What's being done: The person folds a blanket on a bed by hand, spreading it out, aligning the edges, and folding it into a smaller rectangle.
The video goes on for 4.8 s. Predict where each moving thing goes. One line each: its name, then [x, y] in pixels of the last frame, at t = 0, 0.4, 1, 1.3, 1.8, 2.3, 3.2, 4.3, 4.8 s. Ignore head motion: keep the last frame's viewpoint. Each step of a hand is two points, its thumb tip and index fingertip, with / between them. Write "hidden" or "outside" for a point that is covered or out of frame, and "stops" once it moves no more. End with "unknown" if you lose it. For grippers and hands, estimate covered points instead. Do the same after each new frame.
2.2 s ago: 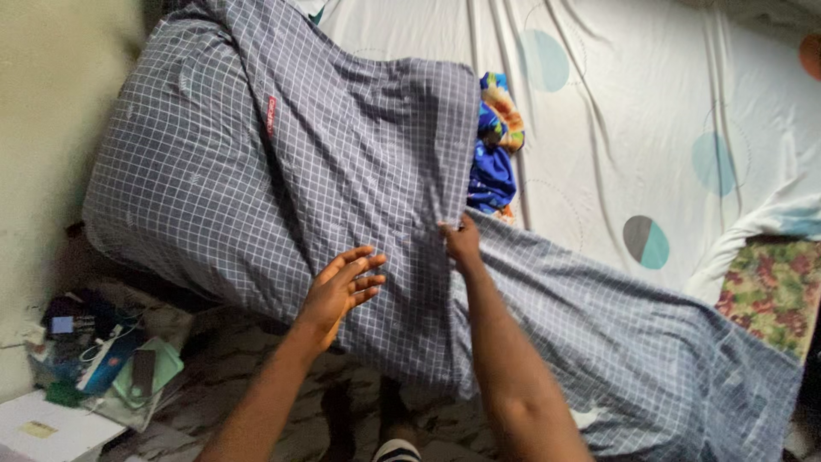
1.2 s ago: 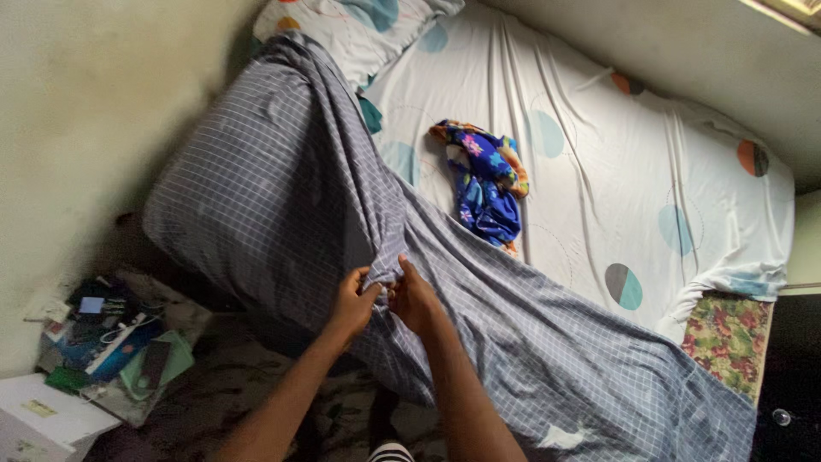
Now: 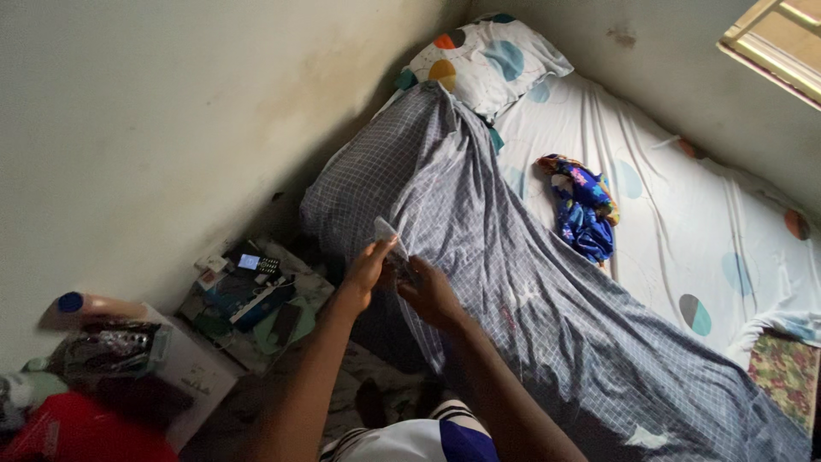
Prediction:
grey checked blanket with deer print: [494, 282] [519, 271] [534, 266] [529, 270] [481, 271] [466, 280] [491, 301] [506, 323] [479, 320]
left hand: [389, 239]/[384, 242] [405, 215]/[397, 220] [381, 185]/[386, 186] [342, 165]/[370, 174] [293, 203]/[306, 204] [297, 200]/[317, 212] [293, 210]/[285, 212] [288, 230]/[305, 235] [251, 211]/[254, 221]
right hand: [399, 284]/[407, 259] [429, 267]/[439, 266] [436, 277]/[438, 272] [455, 270]/[447, 262] [408, 278]/[411, 270] [404, 309]/[405, 299] [441, 348]/[435, 334] [441, 389]/[439, 363] [396, 388]/[405, 357]

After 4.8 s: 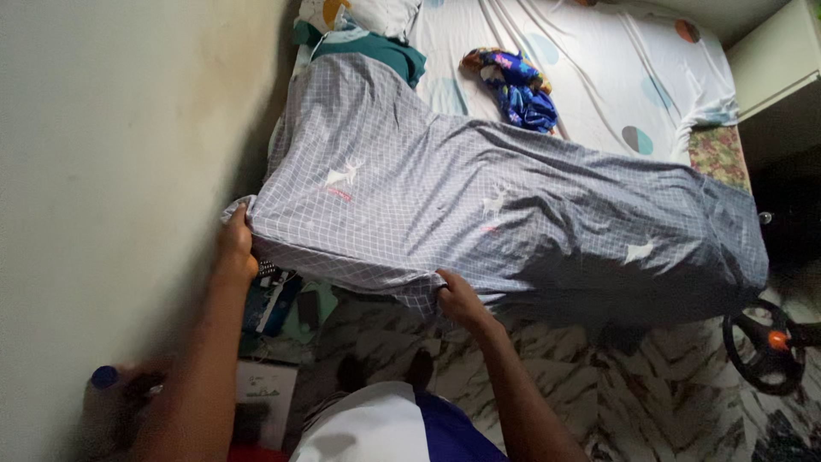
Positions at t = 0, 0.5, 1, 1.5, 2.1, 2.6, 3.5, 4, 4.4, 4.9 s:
grey checked blanket with deer print: [488, 205] [476, 211] [477, 213] [473, 214] [472, 210] [466, 209] [457, 189] [449, 190] [439, 187] [433, 184]
left hand: [242, 206]/[245, 218] [233, 222]/[234, 232] [288, 223]/[289, 227] [326, 234]/[323, 239] [299, 203]/[304, 205] [324, 221]/[326, 225] [351, 223]/[344, 223] [339, 231]/[331, 227] [347, 236]/[334, 236] [304, 225]/[298, 226]
right hand: [446, 293]/[439, 268] [432, 306]/[429, 284] [407, 296]/[413, 290] [333, 270]/[343, 266] [353, 264]/[363, 260] [358, 273]/[363, 265] [354, 236]/[360, 226] [348, 248]/[354, 245] [339, 257]/[343, 255] [320, 248]/[322, 247]

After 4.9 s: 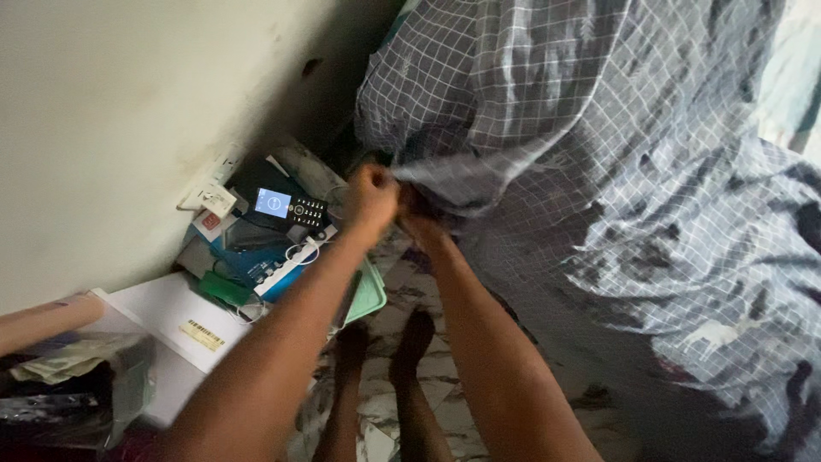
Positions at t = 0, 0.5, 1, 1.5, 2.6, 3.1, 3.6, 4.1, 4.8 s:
grey checked blanket with deer print: [622, 205] [638, 206] [646, 217] [642, 222] [608, 225] [619, 228] stops
left hand: [394, 179]/[384, 173] [327, 174]/[313, 159] [486, 75]/[451, 83] [334, 33]/[304, 39] [300, 116]/[289, 86] [370, 101]/[365, 68] [440, 102]/[444, 68] [607, 59]/outside outside
right hand: [396, 212]/[399, 207] [499, 147]/[499, 123] [541, 122]/[575, 99] [564, 203]/[607, 205] [549, 287]/[552, 294] [591, 287]/[591, 280] [654, 296]/[648, 289] [754, 270]/[744, 261] [758, 129]/[797, 113]

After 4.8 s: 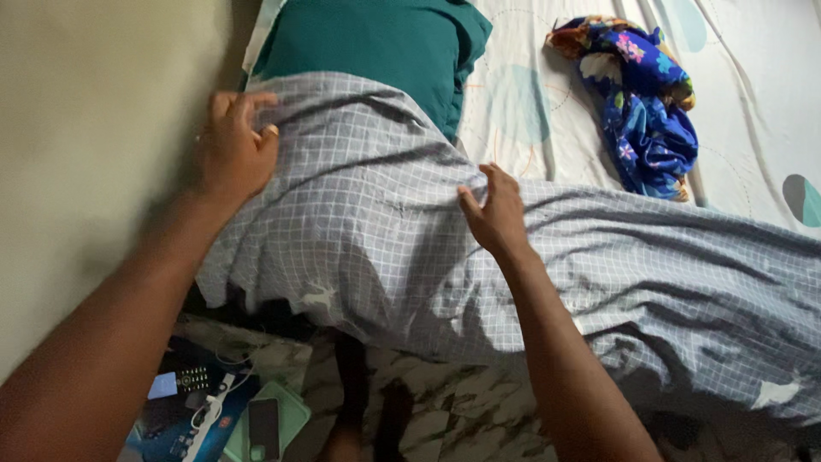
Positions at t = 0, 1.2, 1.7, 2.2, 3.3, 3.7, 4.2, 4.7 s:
grey checked blanket with deer print: [481, 257] [512, 289] [517, 214] [513, 213] [488, 182] [475, 165] [484, 161] [489, 139]
left hand: [273, 130]/[267, 105] [168, 58]/[182, 55] outside outside outside outside outside outside
right hand: [464, 185]/[486, 162] [544, 229]/[554, 222] [802, 70]/[801, 42] outside outside outside outside outside

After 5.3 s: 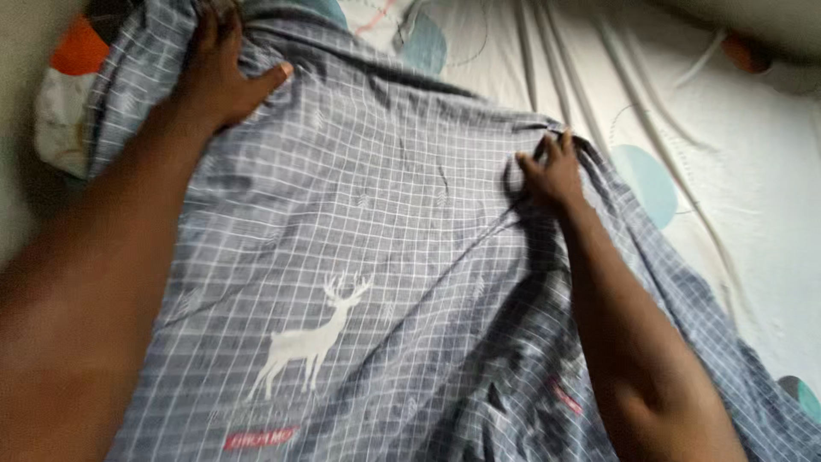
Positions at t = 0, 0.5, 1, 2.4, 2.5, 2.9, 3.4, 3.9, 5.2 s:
grey checked blanket with deer print: [436, 321] [462, 356] [462, 356] [451, 417] [448, 415] [442, 436] [449, 429] [451, 447] outside
left hand: [286, 72]/outside [156, 378]/[125, 314] outside outside outside outside outside outside outside
right hand: [520, 154]/[550, 133] [459, 375]/[467, 354] outside outside outside outside outside outside outside

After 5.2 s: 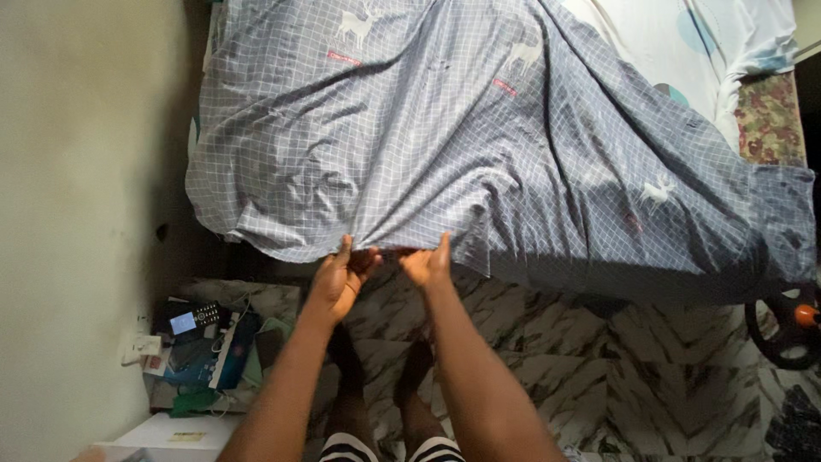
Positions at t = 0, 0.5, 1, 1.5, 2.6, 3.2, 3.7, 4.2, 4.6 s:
grey checked blanket with deer print: [462, 141] [465, 148] [473, 155] [476, 157] [475, 145] stops
left hand: [344, 239]/[361, 247] [329, 246]/[334, 249] [340, 275]/[338, 281] [345, 282]/[339, 278] [241, 367]/[252, 342] [211, 354]/[230, 329] [321, 298]/[336, 279] [534, 273]/[535, 252] [627, 253]/[624, 235]
right hand: [451, 232]/[417, 249] [516, 250]/[495, 242] [531, 304]/[512, 294] [531, 303]/[517, 300] [471, 293]/[448, 282] [489, 337]/[474, 327] [588, 353]/[574, 337] [735, 356]/[724, 341] [783, 341]/[774, 328]

